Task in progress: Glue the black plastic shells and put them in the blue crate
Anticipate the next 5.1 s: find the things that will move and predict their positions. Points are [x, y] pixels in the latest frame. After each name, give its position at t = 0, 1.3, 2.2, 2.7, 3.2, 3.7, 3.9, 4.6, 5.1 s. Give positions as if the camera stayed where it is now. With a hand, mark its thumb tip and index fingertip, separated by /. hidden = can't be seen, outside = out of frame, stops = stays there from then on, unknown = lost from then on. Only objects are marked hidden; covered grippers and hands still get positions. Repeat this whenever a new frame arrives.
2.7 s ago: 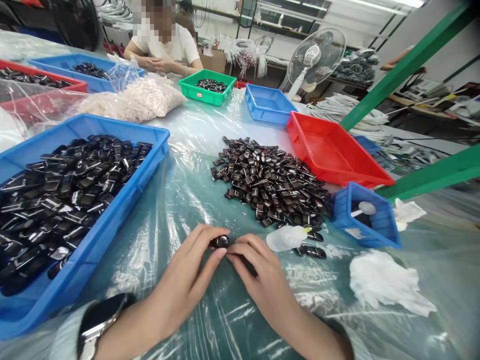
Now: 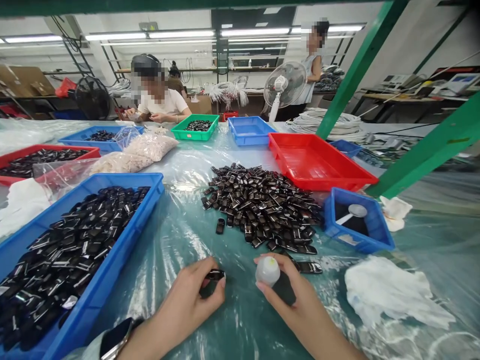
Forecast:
translucent glue bottle with yellow nozzle: [267, 272] [275, 298] [272, 303] [272, 303] [272, 303] [272, 302] [273, 303] [275, 306] [276, 307]
black plastic shell: [215, 275] [214, 268] [222, 281] stops
left hand: [221, 276]/[217, 287] [214, 271]/[224, 263] [220, 285]/[234, 270] [220, 286]/[234, 271] [221, 286]/[235, 272] [217, 281]/[232, 265] [217, 281]/[231, 271] stops
right hand: [262, 278]/[260, 261] [272, 303]/[258, 279] [267, 304]/[255, 282] [267, 306]/[254, 281] [268, 308]/[254, 285] [267, 306]/[255, 282] [268, 307]/[257, 281] [270, 315]/[258, 283] [271, 316]/[258, 283]

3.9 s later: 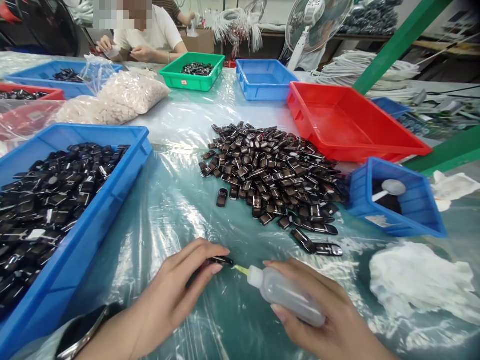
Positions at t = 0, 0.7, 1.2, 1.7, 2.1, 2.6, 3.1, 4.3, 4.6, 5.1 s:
translucent glue bottle with yellow nozzle: [288, 295] [288, 295] [288, 295] [288, 294] [291, 258] [275, 240] [275, 240] [275, 240] [273, 243] [273, 250]
black plastic shell: [221, 261] [223, 263] [223, 264] [223, 264] [202, 232] [204, 237] [214, 261] hidden hidden hidden
black plastic shell: [222, 197] [222, 197] [222, 197] [222, 197] [222, 197] [222, 197] [222, 197] [222, 197] [223, 196] [215, 238]
left hand: [216, 264]/[235, 254] [215, 265]/[230, 251] [216, 268]/[232, 254] [216, 268]/[233, 256] [199, 234]/[212, 221] [203, 240]/[213, 228] [210, 266]/[228, 254] [103, 211]/[63, 146] [228, 215]/[226, 193] [217, 242]/[226, 246]
right hand: [278, 295]/[267, 268] [278, 301]/[268, 268] [279, 301]/[266, 266] [278, 302]/[266, 268] [284, 269]/[281, 244] [254, 285]/[239, 274] [247, 273]/[234, 280] [314, 264]/[327, 242] [268, 252]/[270, 226] [271, 260]/[268, 239]

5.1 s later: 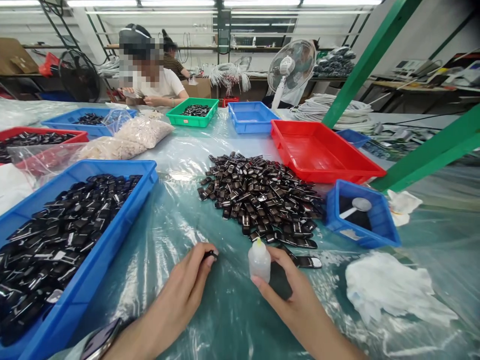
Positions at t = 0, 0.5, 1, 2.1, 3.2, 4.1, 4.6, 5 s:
translucent glue bottle with yellow nozzle: [259, 263] [263, 279] [269, 303] [270, 309] [269, 305] [270, 308] [269, 303] [263, 250]
black plastic shell: [211, 255] [211, 269] [209, 266] [215, 283] [215, 278] [213, 284] [210, 279] [208, 262]
left hand: [212, 256]/[220, 260] [214, 270]/[219, 277] [210, 267]/[218, 259] [214, 287]/[225, 276] [210, 278]/[223, 272] [209, 282]/[221, 270] [204, 274]/[215, 265] [200, 257]/[215, 260]
right hand: [258, 272]/[255, 254] [261, 285]/[253, 264] [260, 307]/[257, 291] [260, 318]/[256, 290] [262, 314]/[257, 290] [262, 317]/[255, 293] [262, 314]/[256, 287] [260, 263]/[261, 239]

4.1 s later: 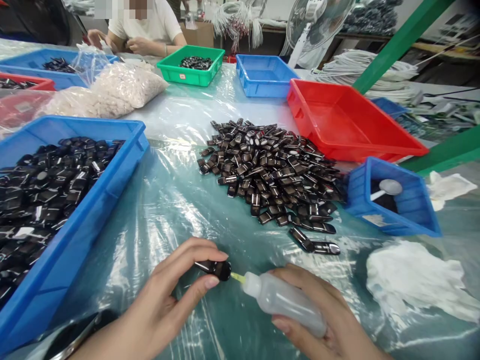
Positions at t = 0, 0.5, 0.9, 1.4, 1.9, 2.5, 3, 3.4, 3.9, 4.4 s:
translucent glue bottle with yellow nozzle: [286, 302] [287, 298] [278, 235] [276, 237] [276, 237] [276, 237] [276, 237] [277, 252] stops
black plastic shell: [215, 268] [211, 263] [208, 245] [206, 246] [215, 268] [220, 296] hidden hidden hidden hidden
black plastic shell: hidden hidden hidden hidden hidden hidden hidden [228, 180] [211, 229] [211, 253]
left hand: [212, 270]/[226, 258] [206, 261]/[219, 251] [201, 242]/[219, 243] [200, 242]/[216, 246] [216, 267]/[231, 257] [227, 296]/[254, 292] [124, 236]/[113, 188] [234, 187]/[233, 174] [217, 238]/[220, 226] [221, 254]/[224, 263]
right hand: [273, 309]/[266, 283] [275, 307]/[270, 278] [273, 248]/[276, 222] [236, 271]/[214, 272] [243, 270]/[235, 281] [233, 289]/[229, 284] [275, 259]/[303, 214] [276, 263]/[277, 242] stops

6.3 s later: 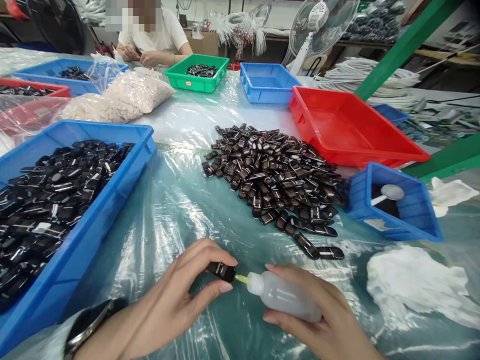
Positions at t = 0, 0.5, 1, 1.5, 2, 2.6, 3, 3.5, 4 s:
translucent glue bottle with yellow nozzle: [285, 296] [284, 296] [283, 294] [283, 295] [286, 294] [286, 291] [285, 289] [287, 290] [292, 285]
black plastic shell: [222, 271] [222, 273] [220, 271] [220, 271] [227, 269] [224, 265] [224, 266] [223, 265] [214, 247]
left hand: [225, 277]/[237, 269] [225, 282]/[237, 272] [227, 279]/[235, 267] [228, 280]/[236, 264] [216, 267]/[242, 258] [216, 264]/[236, 255] [217, 268]/[236, 261] [217, 268]/[235, 259] [211, 250]/[224, 241]
right hand: [266, 310]/[266, 271] [263, 309]/[263, 272] [264, 307]/[264, 273] [264, 308]/[264, 272] [267, 303]/[267, 270] [269, 302]/[265, 268] [271, 299]/[265, 268] [270, 298]/[267, 265] [274, 289]/[276, 258]

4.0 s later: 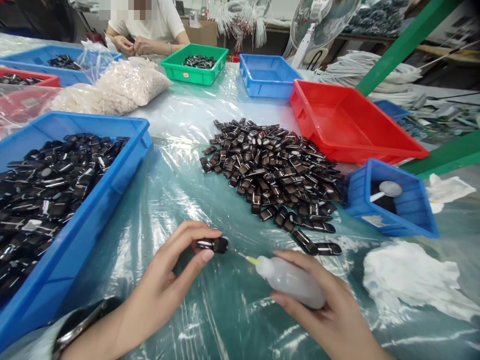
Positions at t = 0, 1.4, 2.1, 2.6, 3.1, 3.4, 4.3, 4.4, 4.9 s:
translucent glue bottle with yellow nozzle: [291, 281] [267, 223] [267, 223] [267, 223] [269, 245] [270, 259] [289, 280] [285, 283] [284, 298]
black plastic shell: [213, 244] [220, 258] [224, 278] hidden hidden hidden hidden hidden hidden
black plastic shell: hidden hidden hidden hidden [209, 163] [204, 238] [215, 257] [209, 259] [210, 264]
left hand: [209, 247]/[223, 238] [216, 259]/[227, 250] [225, 279]/[245, 272] [134, 224]/[135, 186] [220, 180]/[220, 167] [216, 239]/[217, 248] [215, 256]/[212, 270] [211, 256]/[215, 261] [217, 273]/[219, 261]
right hand: [273, 285]/[275, 254] [238, 262]/[239, 266] [232, 275]/[240, 273] [262, 240]/[283, 208] [267, 255]/[269, 233] [270, 267]/[268, 245] [283, 286]/[275, 254] [278, 291]/[271, 255] [274, 306]/[268, 271]

